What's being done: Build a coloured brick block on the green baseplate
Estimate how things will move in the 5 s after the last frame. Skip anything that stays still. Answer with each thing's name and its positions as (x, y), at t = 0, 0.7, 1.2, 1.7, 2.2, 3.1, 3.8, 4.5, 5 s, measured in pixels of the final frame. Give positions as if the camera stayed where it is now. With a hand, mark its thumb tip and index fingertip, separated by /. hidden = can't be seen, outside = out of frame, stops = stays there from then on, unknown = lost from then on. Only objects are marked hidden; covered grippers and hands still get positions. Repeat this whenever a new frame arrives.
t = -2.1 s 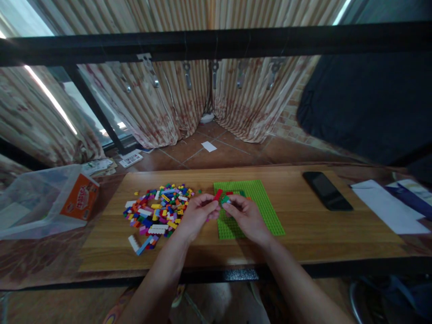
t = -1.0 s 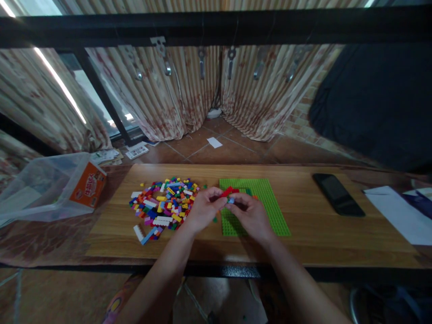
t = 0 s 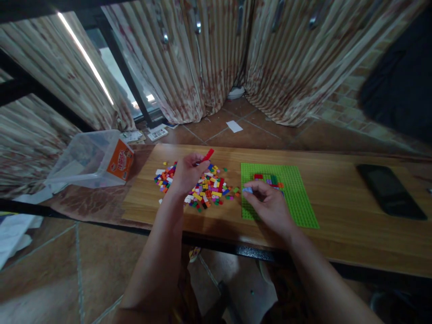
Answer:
long red brick: (209, 155) (183, 149) (187, 149) (202, 153) (240, 176) (258, 189) (271, 189) hidden hidden
small light blue brick: (248, 190) (269, 182) (268, 182) (283, 184) (271, 190) (287, 179) (290, 177) (286, 183) (280, 190)
left hand: (211, 163)/(207, 164) (187, 159)/(184, 158) (190, 158)/(188, 158) (205, 162)/(202, 161) (240, 182)/(240, 184) (252, 190)/(257, 190) (267, 191)/(270, 187) (271, 203)/(272, 188) (267, 200)/(270, 189)
right hand: (244, 193)/(243, 190) (266, 184)/(267, 180) (265, 185)/(265, 181) (284, 185)/(282, 182) (274, 192)/(270, 190) (289, 181)/(286, 178) (292, 179)/(288, 177) (289, 185)/(286, 182) (280, 193)/(281, 190)

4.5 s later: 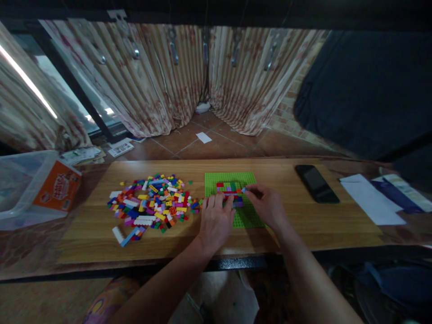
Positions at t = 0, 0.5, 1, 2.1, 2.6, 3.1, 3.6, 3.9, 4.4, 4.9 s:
small light blue brick: (244, 190) (241, 197) (239, 198) (239, 201) stops
left hand: (234, 211)/(233, 197) (230, 209)/(232, 198) (229, 209)/(232, 198) (225, 206)/(230, 191) (198, 195)/(202, 184) (175, 195)/(182, 195) (172, 218)/(177, 213) (172, 216)/(177, 213) (165, 215)/(177, 212) (177, 208)/(180, 209)
right hand: (247, 192)/(245, 189) (240, 200)/(242, 197) (237, 201)/(240, 199) (238, 193)/(239, 197) (238, 195)/(239, 197) (236, 199)/(241, 197) (239, 191)/(240, 194) stops

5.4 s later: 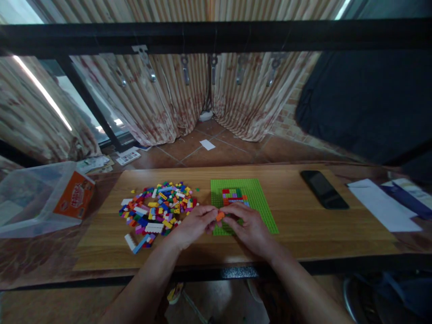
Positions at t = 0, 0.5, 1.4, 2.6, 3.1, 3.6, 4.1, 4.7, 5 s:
orange brick: (220, 216) (249, 201) (240, 207) stops
left hand: (222, 211)/(220, 224) (227, 209)/(229, 215) (241, 225)/(238, 208) (245, 233)/(243, 213) (245, 232)/(244, 213) (243, 232)/(243, 214) (212, 209)/(221, 199) (128, 209)/(133, 202) (133, 210)/(136, 208)
right hand: (225, 220)/(217, 217) (251, 205)/(249, 203) (247, 200)/(247, 197) (244, 202)/(245, 196) (245, 202)/(246, 196) (245, 205)/(242, 199) (250, 196)/(250, 196) (244, 197)/(248, 195) (242, 196)/(242, 194)

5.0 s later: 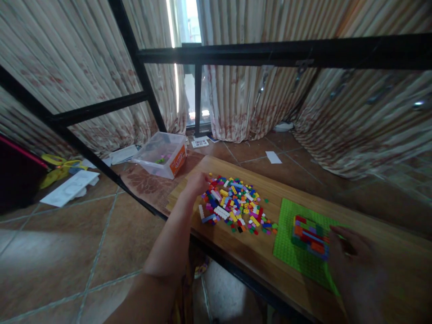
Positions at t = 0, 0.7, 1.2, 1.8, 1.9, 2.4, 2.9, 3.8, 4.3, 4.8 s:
white brick: hidden hidden (285, 210) (294, 220) (295, 220) (292, 222) (267, 192) (256, 183) (255, 185) (270, 197)
left hand: (207, 185)/(208, 184) (206, 187)/(207, 187) (291, 213)/(283, 212) (305, 224)/(293, 222) (303, 222)/(292, 221) (297, 226)/(290, 225) (272, 194)/(266, 196) (259, 185)/(256, 190) (257, 186)/(256, 189) (270, 195)/(261, 206)
right hand: (333, 234)/(328, 230) (306, 228)/(302, 225) (293, 217)/(284, 217) (296, 218)/(289, 224) (299, 218)/(292, 226) (301, 213)/(293, 227) (293, 217)/(289, 222) (282, 203)/(269, 201) (257, 230)/(254, 242) (264, 227)/(258, 228)

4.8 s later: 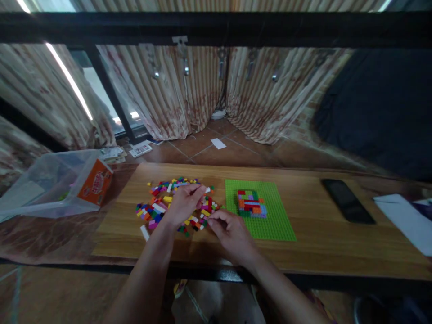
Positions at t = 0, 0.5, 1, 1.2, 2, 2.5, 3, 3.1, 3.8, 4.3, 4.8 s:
white brick: (207, 190) (236, 207) (243, 208) (245, 207) (247, 207) (247, 207) (251, 207) (251, 207) (247, 208) stops
left hand: (208, 187)/(203, 201) (236, 201)/(231, 215) (238, 209)/(241, 213) (238, 207)/(242, 212) (241, 207)/(243, 212) (242, 209)/(244, 213) (245, 222)/(249, 210) (245, 221)/(248, 210) (238, 212)/(241, 206) (190, 194)/(197, 189) (207, 192)/(210, 192)
right hand: (210, 221)/(206, 224) (240, 208)/(234, 210) (250, 208)/(246, 208) (252, 207)/(249, 206) (257, 203)/(256, 205) (255, 205)/(256, 205) (254, 204)/(255, 206) (254, 205)/(254, 206) (255, 204)/(256, 206) (256, 201)/(257, 204) (263, 197)/(262, 200)

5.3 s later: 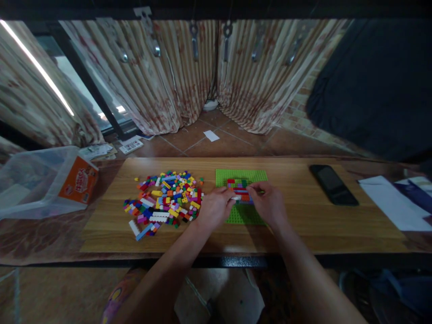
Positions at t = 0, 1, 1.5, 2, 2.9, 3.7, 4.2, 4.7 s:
small yellow brick: hidden hidden hidden hidden hidden (234, 196) (231, 195) (205, 182)
left hand: (234, 201)/(236, 200) (234, 199)/(232, 203) (232, 204)/(233, 205) (226, 199)/(229, 196) (161, 186)/(166, 184) (233, 193)/(233, 199) (234, 194)/(231, 198) (204, 180)/(203, 184)
right hand: (249, 187)/(248, 190) (243, 194)/(243, 191) (242, 195)/(242, 193) (240, 195)/(243, 193) (243, 194)/(244, 193) (239, 200)/(236, 194) (232, 199)/(230, 201) (208, 213)/(204, 211)

